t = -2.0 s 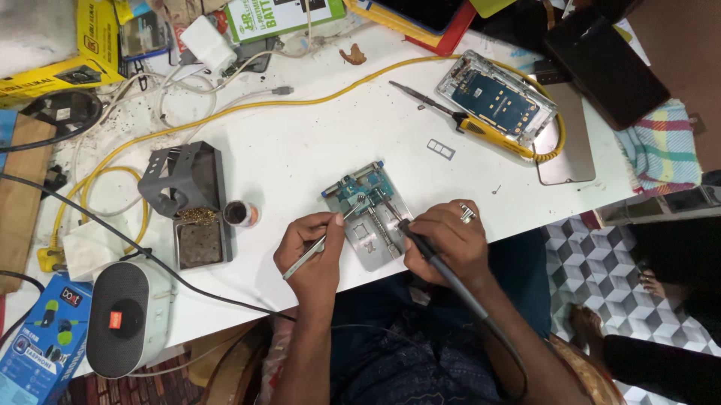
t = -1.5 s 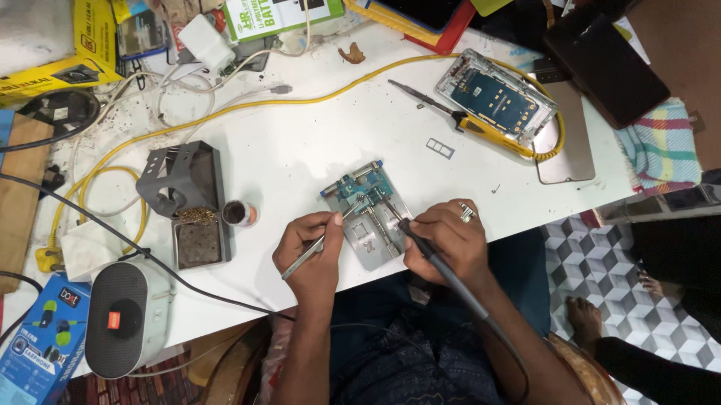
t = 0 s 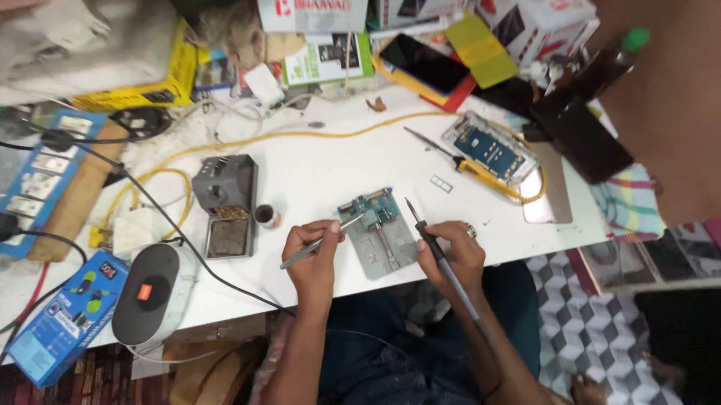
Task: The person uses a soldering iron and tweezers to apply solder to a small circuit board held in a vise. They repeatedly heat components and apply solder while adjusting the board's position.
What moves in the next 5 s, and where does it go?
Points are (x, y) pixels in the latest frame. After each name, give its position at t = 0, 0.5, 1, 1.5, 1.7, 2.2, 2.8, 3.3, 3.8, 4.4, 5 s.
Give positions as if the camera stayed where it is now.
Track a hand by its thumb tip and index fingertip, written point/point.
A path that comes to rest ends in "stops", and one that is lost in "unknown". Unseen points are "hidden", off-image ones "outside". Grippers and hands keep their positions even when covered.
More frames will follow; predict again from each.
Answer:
grey and black soldering iron: (440, 258) (438, 265) (432, 268) (431, 263) (431, 257) (438, 254) (417, 286) (451, 270) (478, 241) (478, 222) (477, 228)
metal tweezers: (319, 243) (328, 248) (325, 250) (326, 246) (321, 244) (310, 236) (326, 222) (340, 240) (341, 253) (345, 241) (350, 238)
grey metal vise with blue circuit board: (379, 233) (379, 233) (379, 233) (379, 233) (379, 233) (379, 233) (376, 236) (398, 232) (404, 233) (411, 231) (411, 231)
left hand: (334, 226)/(324, 236) (345, 233)/(335, 241) (344, 233)/(335, 243) (346, 229)/(336, 238) (343, 226)/(333, 235) (322, 219)/(318, 227) (341, 218)/(342, 209) (355, 229)/(352, 223) (356, 247)/(356, 235) (367, 238)/(366, 228) (379, 237)/(374, 230)
right hand: (421, 241)/(431, 229) (418, 248)/(426, 232) (414, 254)/(420, 238) (412, 249)/(422, 235) (415, 244)/(424, 229) (416, 238)/(426, 225) (391, 276)/(401, 268) (426, 257)/(431, 248) (449, 240)/(447, 222) (452, 226)/(455, 209) (445, 229)/(447, 221)

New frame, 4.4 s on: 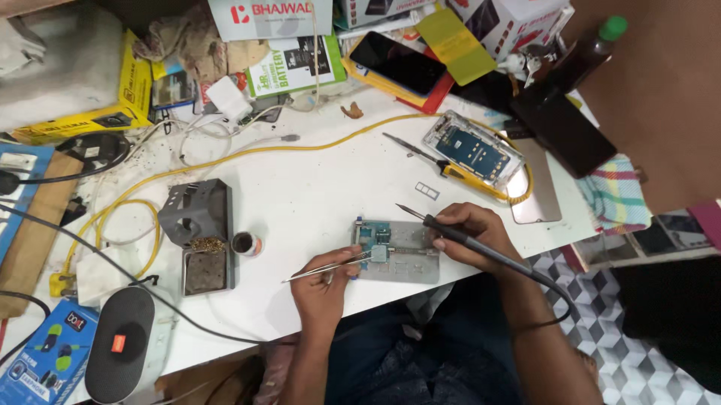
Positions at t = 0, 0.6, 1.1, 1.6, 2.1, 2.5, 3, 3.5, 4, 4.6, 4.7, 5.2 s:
right hand: (439, 244)/(440, 225) (431, 246)/(432, 237) (430, 248)/(434, 240) (431, 249)/(435, 239) (428, 247)/(429, 237) (428, 246)/(428, 237) (423, 250)/(423, 238) (424, 248)/(424, 237) (421, 251)/(421, 239) (425, 250)/(424, 238) stops

